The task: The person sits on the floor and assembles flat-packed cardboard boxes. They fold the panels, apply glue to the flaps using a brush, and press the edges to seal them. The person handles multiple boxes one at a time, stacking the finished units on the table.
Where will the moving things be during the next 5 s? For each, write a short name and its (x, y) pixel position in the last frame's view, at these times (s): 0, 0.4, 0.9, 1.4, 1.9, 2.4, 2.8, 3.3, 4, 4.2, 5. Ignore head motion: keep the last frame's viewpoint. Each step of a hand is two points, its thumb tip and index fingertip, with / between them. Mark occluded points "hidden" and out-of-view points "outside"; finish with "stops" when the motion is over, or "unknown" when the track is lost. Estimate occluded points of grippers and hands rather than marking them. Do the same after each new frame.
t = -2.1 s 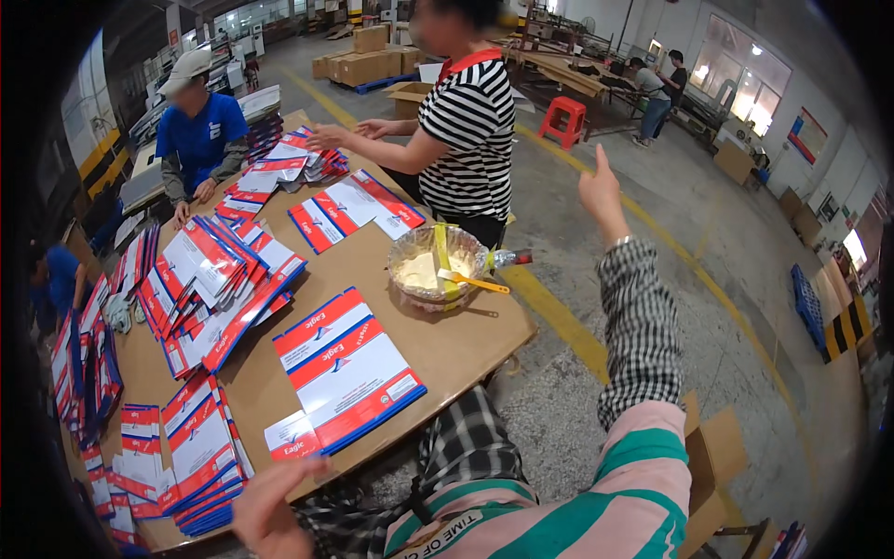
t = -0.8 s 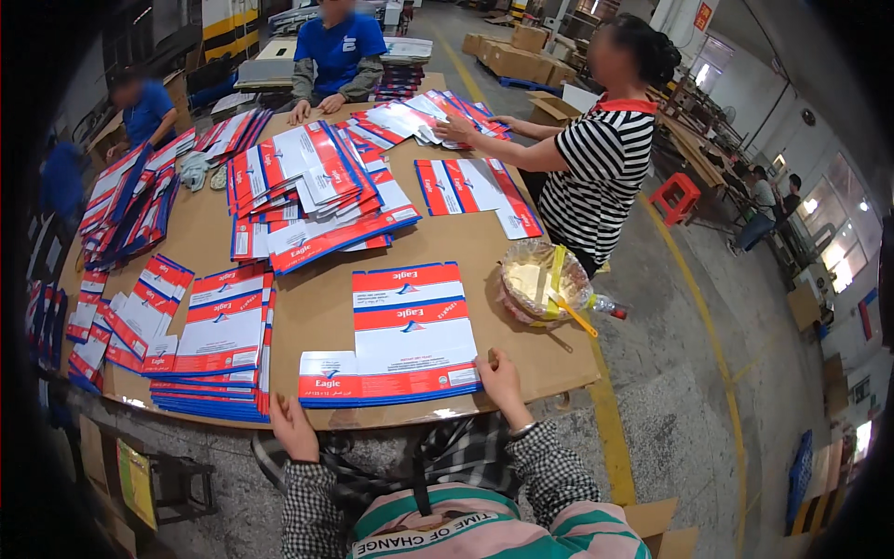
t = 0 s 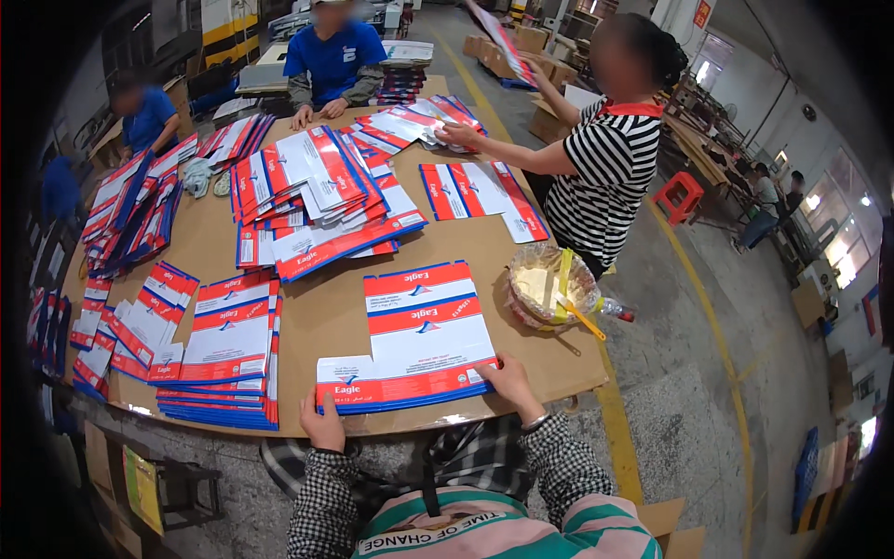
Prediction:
right hand: (478, 365)/(489, 362) (487, 353)/(493, 354) (500, 350)/(500, 355) (499, 345)/(501, 351) (495, 351)/(493, 354) (474, 259)/(484, 242) (481, 339)/(484, 334) (491, 341)/(494, 346) (499, 342)/(498, 349) (500, 343)/(498, 350) (478, 344)/(489, 349)

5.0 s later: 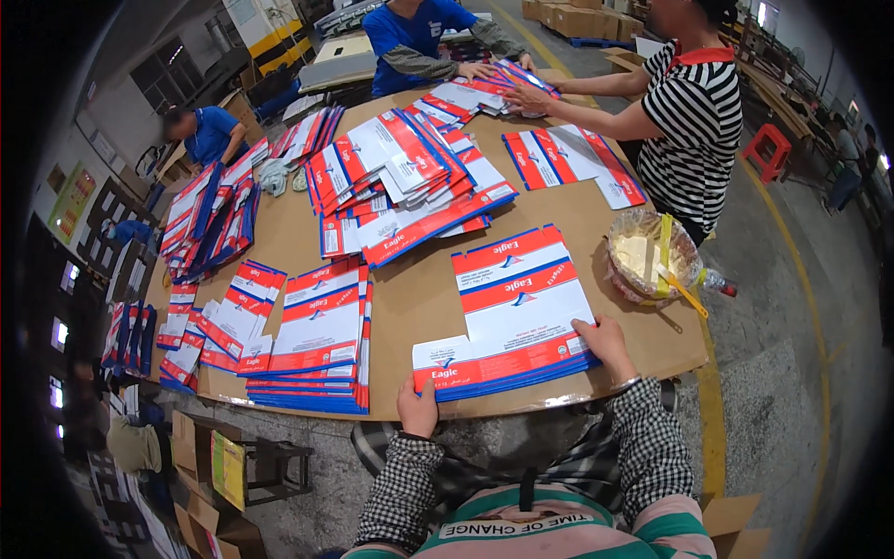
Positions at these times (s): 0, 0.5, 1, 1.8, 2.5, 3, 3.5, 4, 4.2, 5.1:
stack of flat red, white and blue Eagle cartons: (517, 313) (523, 318) (522, 318) (508, 325) (517, 323) (514, 321) (516, 320) (511, 318) (516, 316) (533, 322)
left hand: (430, 380)/(422, 372) (434, 380)/(417, 375) (438, 377)/(423, 376) (411, 372)/(403, 371) (402, 376)/(405, 381) (397, 383)/(403, 388) (421, 371)/(415, 373) (408, 357)/(404, 357) (424, 364)/(423, 365) (444, 386)/(424, 371)
right hand: (577, 322)/(588, 327) (580, 323)/(594, 321) (582, 327)/(596, 323) (610, 303)/(618, 285) (797, 225)/(816, 217) (671, 235)/(678, 223) (578, 332)/(596, 326) (571, 307)/(576, 300) (580, 310)/(587, 302) (597, 333)/(607, 322)

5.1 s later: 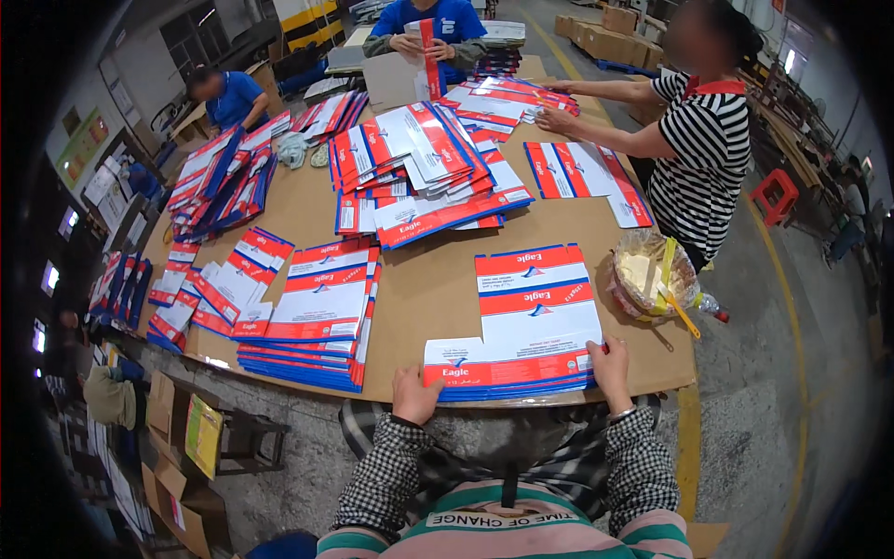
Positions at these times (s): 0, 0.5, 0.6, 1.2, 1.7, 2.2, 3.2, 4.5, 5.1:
left hand: (437, 377)/(420, 360) (463, 380)/(457, 333) (464, 376)/(455, 336) (474, 377)/(457, 345) (474, 373)/(460, 342) (463, 348)/(457, 331) (467, 360)/(461, 341) stops
right hand: (591, 344)/(601, 336) (593, 350)/(607, 341) (592, 352)/(606, 342) (590, 355)/(604, 346) (593, 355)/(606, 345) (498, 375)/(494, 348) (480, 372)/(485, 345) (477, 384)/(481, 357) (478, 383)/(482, 357)

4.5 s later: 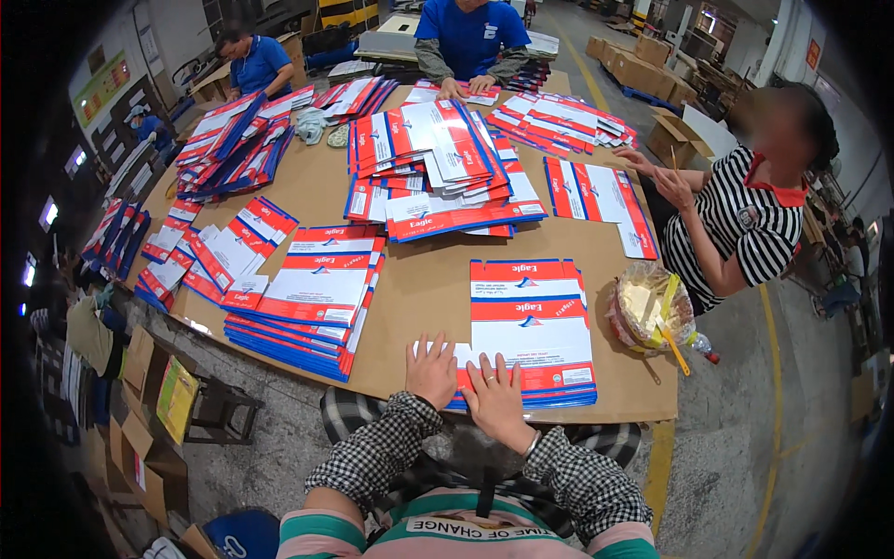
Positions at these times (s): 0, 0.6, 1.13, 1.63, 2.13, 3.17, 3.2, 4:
left hand: (453, 360)/(450, 342) (451, 360)/(448, 343) (449, 362)/(439, 338) (448, 357)/(436, 340) (450, 357)/(441, 339) (353, 201)/(340, 186) (353, 200)/(342, 187) (454, 348)/(458, 332)

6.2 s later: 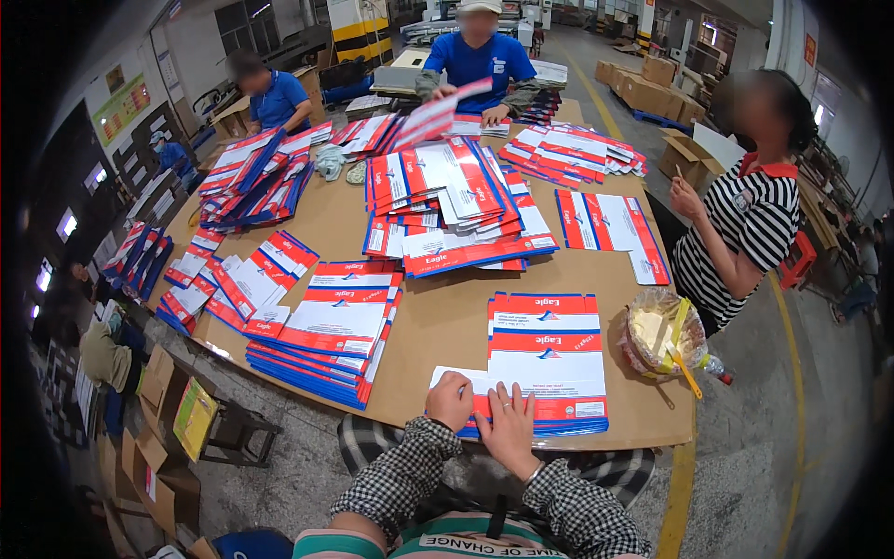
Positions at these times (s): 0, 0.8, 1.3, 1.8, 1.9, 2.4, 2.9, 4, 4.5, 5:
left hand: (469, 385)/(467, 383) (469, 384)/(467, 383) (468, 384)/(466, 383) (467, 384)/(466, 384) (467, 384)/(465, 384) (466, 384)/(465, 386) (465, 381)/(464, 381) (458, 411)/(460, 375) (465, 405)/(464, 372) (476, 399)/(467, 379)

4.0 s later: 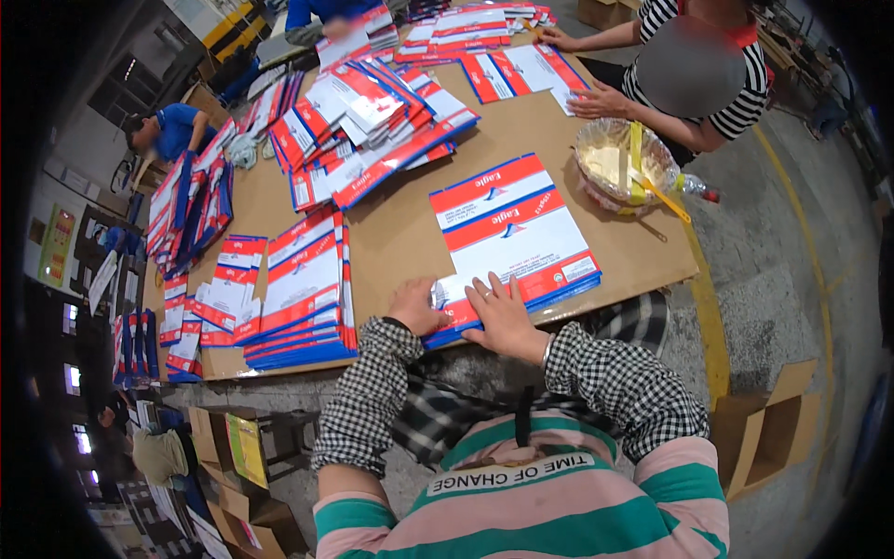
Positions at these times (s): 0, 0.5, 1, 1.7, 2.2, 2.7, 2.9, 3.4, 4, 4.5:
left hand: (446, 317)/(435, 281) (449, 308)/(436, 276) (458, 298)/(443, 282) (448, 290)/(438, 275) (453, 285)/(446, 276) (403, 195)/(402, 201) (369, 180)/(380, 192) (456, 281)/(445, 269) (445, 284)/(439, 270) (448, 284)/(442, 270)

